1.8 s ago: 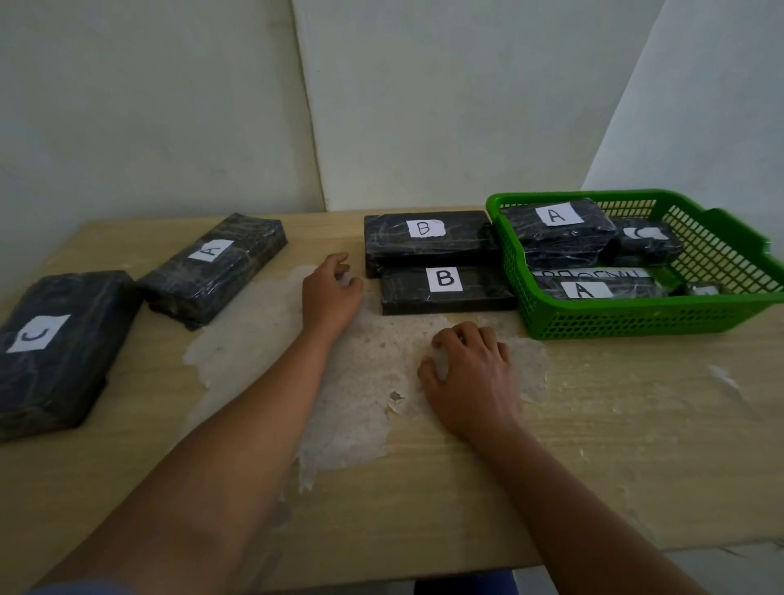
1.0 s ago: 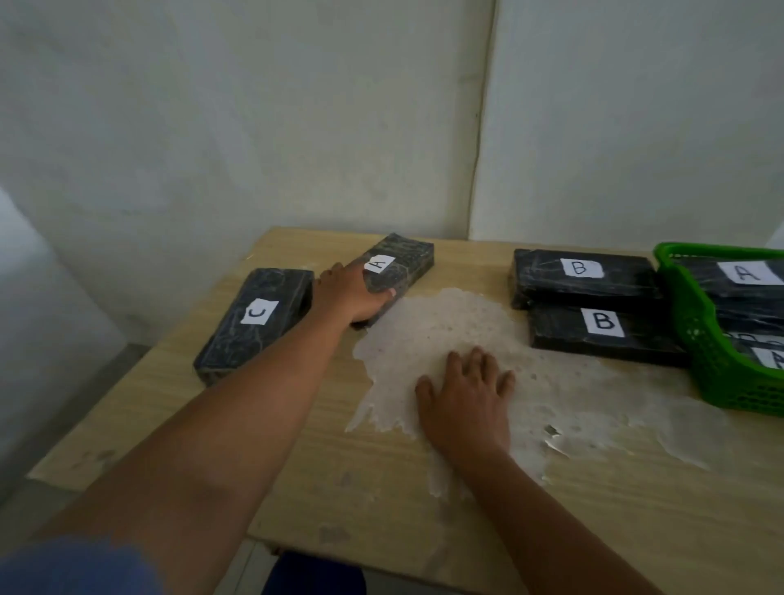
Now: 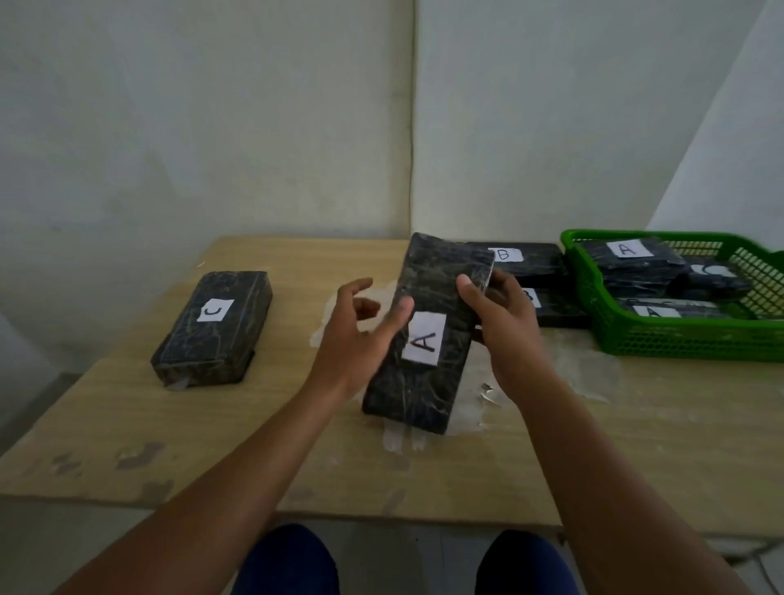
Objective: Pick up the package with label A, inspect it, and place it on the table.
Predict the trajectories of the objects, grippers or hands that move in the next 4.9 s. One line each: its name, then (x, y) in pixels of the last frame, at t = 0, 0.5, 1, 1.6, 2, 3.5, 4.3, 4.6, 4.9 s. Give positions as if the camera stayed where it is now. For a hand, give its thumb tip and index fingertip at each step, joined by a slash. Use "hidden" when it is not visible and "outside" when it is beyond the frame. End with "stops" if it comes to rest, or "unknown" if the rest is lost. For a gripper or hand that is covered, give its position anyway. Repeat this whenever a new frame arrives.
black wrapped package labeled A: (429, 331) (456, 330) (451, 305) (441, 327) (458, 290) (467, 292) (461, 269) (474, 272) (471, 286)
left hand: (409, 298)/(379, 280) (417, 290)/(424, 260) (457, 284)/(438, 246) (421, 236)/(417, 265) (435, 294)/(442, 314) (460, 260)/(458, 218) (447, 231)/(452, 202) (465, 251)/(468, 220) (461, 253)/(478, 264)
right hand: (460, 281)/(469, 274) (479, 298)/(496, 265) (507, 297)/(498, 264) (458, 345)/(449, 334) (485, 312)/(465, 310) (488, 279)/(495, 226) (462, 297)/(493, 212) (482, 265)/(488, 220) (484, 265)/(473, 242)

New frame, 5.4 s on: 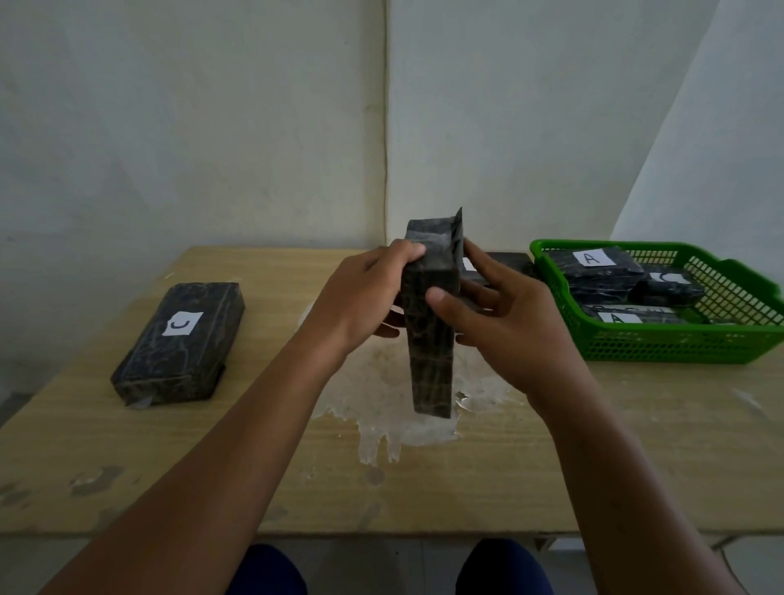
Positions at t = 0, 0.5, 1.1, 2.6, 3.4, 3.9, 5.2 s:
black wrapped package labeled A: (432, 313) (456, 347) (447, 337) (444, 274) (446, 271) (445, 276) (444, 325)
left hand: (419, 237)/(434, 273) (444, 309)/(430, 284) (434, 289)/(421, 265) (443, 273)/(455, 288) (445, 290)/(443, 249) (442, 266)/(445, 274) (457, 319)/(437, 236)
right hand: (430, 298)/(451, 233) (448, 317)/(479, 260) (454, 314)/(477, 248) (462, 261)/(438, 277) (465, 303)/(472, 260) (444, 311)/(458, 248) (446, 327)/(472, 237)

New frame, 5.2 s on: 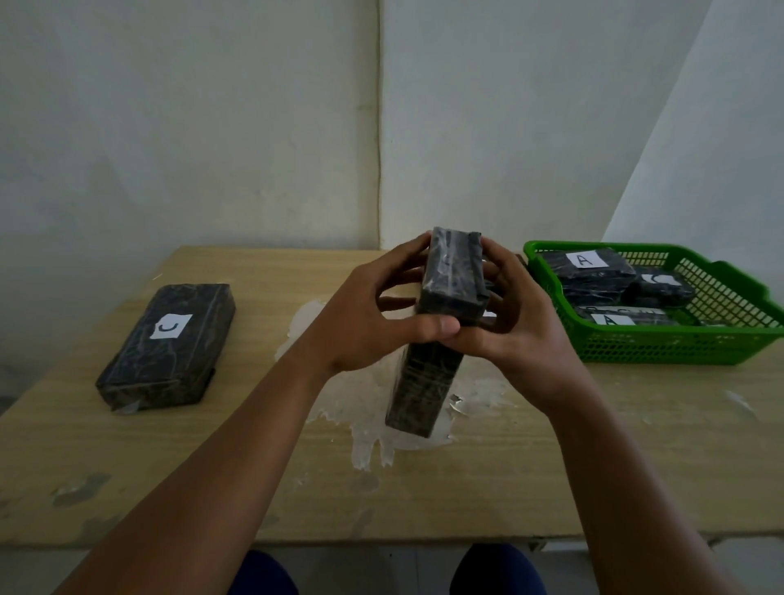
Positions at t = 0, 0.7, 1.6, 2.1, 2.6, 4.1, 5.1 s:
black wrapped package labeled A: (439, 329) (439, 325) (434, 279) (437, 297) (442, 277) (452, 326) (440, 260)
left hand: (452, 323)/(431, 238) (441, 256)/(436, 239) (433, 283)/(444, 310) (431, 255)/(427, 234) (431, 270)/(423, 221) (449, 311)/(435, 243) (437, 283)/(443, 286)
right hand: (440, 332)/(467, 239) (425, 341)/(450, 267) (443, 288)/(419, 300) (441, 283)/(452, 227) (455, 286)/(469, 230) (443, 333)/(472, 246) (450, 273)/(436, 276)

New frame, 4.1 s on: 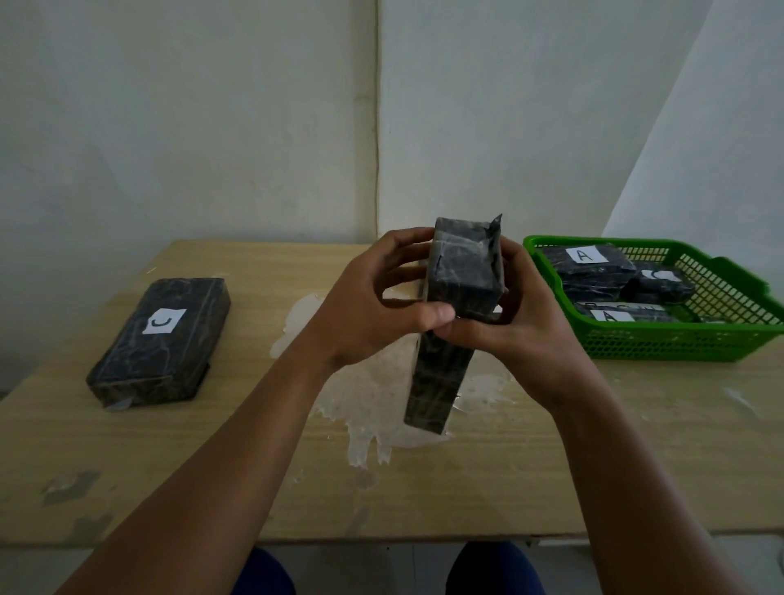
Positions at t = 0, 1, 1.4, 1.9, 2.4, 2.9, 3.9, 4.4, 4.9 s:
black wrapped package labeled A: (451, 321) (439, 255) (438, 282) (424, 262) (441, 328) (449, 306) (453, 287) (457, 295) (428, 284)
left hand: (447, 307)/(434, 237) (436, 278)/(441, 280) (437, 271)/(454, 296) (429, 246)/(420, 256) (416, 247)/(424, 245) (425, 266)/(416, 229) (429, 312)/(430, 321) (437, 306)/(438, 319) (412, 239)/(421, 281)
right hand: (441, 329)/(471, 240) (449, 268)/(435, 271) (443, 271)/(425, 291) (404, 327)/(449, 267) (479, 260)/(484, 247) (488, 284)/(498, 245) (459, 322)/(448, 320) (470, 321)/(455, 317) (411, 356)/(440, 273)

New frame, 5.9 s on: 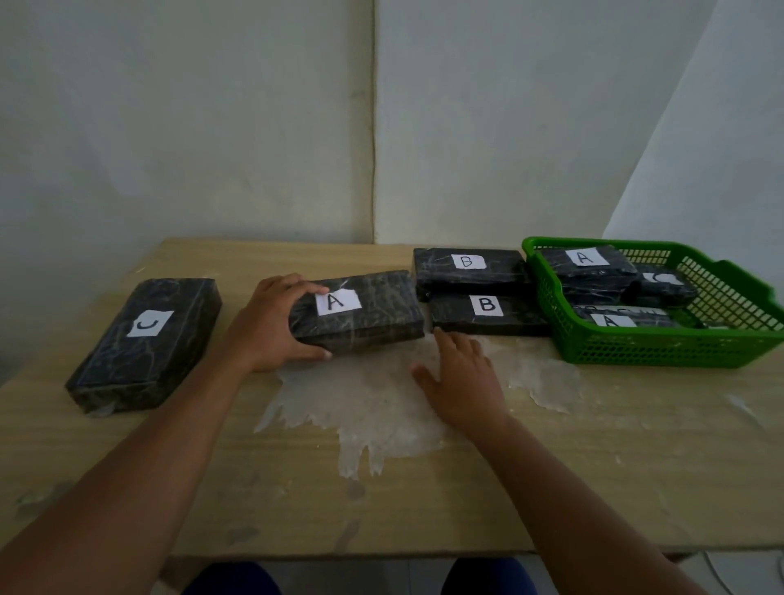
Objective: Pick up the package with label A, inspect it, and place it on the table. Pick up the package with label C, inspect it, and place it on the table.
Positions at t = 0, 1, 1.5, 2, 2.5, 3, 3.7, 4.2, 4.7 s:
black wrapped package labeled A: (355, 314) (361, 259) (366, 255) (333, 286) stops
black wrapped package labeled C: (147, 342) (147, 342) (147, 342) (147, 342) (147, 342) (262, 385) (358, 376) (383, 309) (377, 351)
left hand: (334, 356)/(326, 287) (336, 299)/(327, 267) (341, 295)/(332, 265) (322, 330)/(295, 315) (197, 337)/(131, 309) (298, 388)/(215, 350) (319, 289)/(332, 274) (334, 298)/(332, 245) (386, 318)/(356, 261)
right hand: (410, 360)/(436, 328) (400, 365)/(413, 344) (399, 366)/(413, 344) (398, 369)/(413, 348) (389, 388)/(407, 359) (311, 340)/(326, 359) (380, 315)/(410, 283) (372, 331)/(425, 272) (451, 328)/(448, 276)

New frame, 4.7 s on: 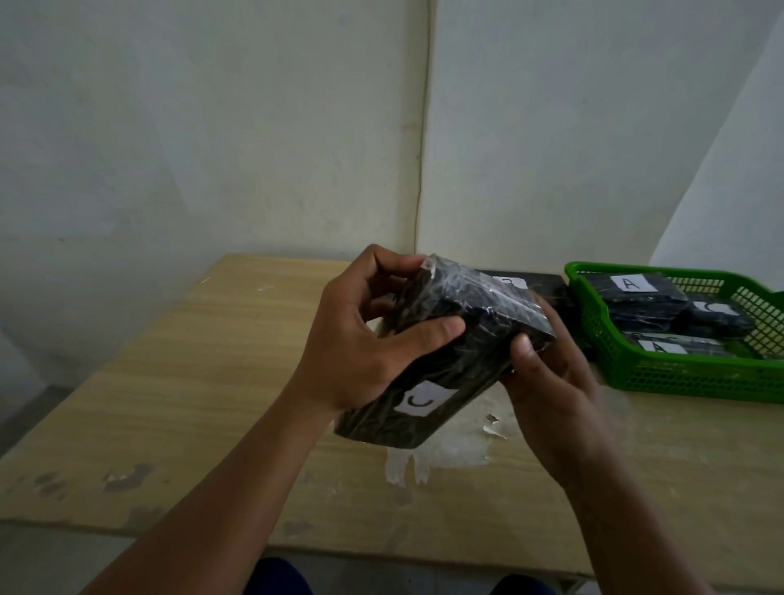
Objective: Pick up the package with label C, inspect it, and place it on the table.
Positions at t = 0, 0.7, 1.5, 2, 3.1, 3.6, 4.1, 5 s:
black wrapped package labeled C: (441, 353) (438, 352) (467, 340) (446, 330) (482, 367) (500, 343) (494, 351) (496, 366)
left hand: (451, 323)/(424, 272) (436, 318)/(414, 286) (444, 335)/(452, 338) (417, 291)/(430, 303) (479, 333)/(489, 273) (487, 347)/(493, 302) (484, 327)/(489, 283) (481, 296)/(484, 269)
right hand: (510, 336)/(501, 292) (450, 382)/(445, 367) (490, 367)/(473, 352) (466, 375)/(488, 287) (498, 330)/(493, 273) (517, 347)/(509, 284) (492, 312)/(485, 291) (479, 343)/(509, 278)

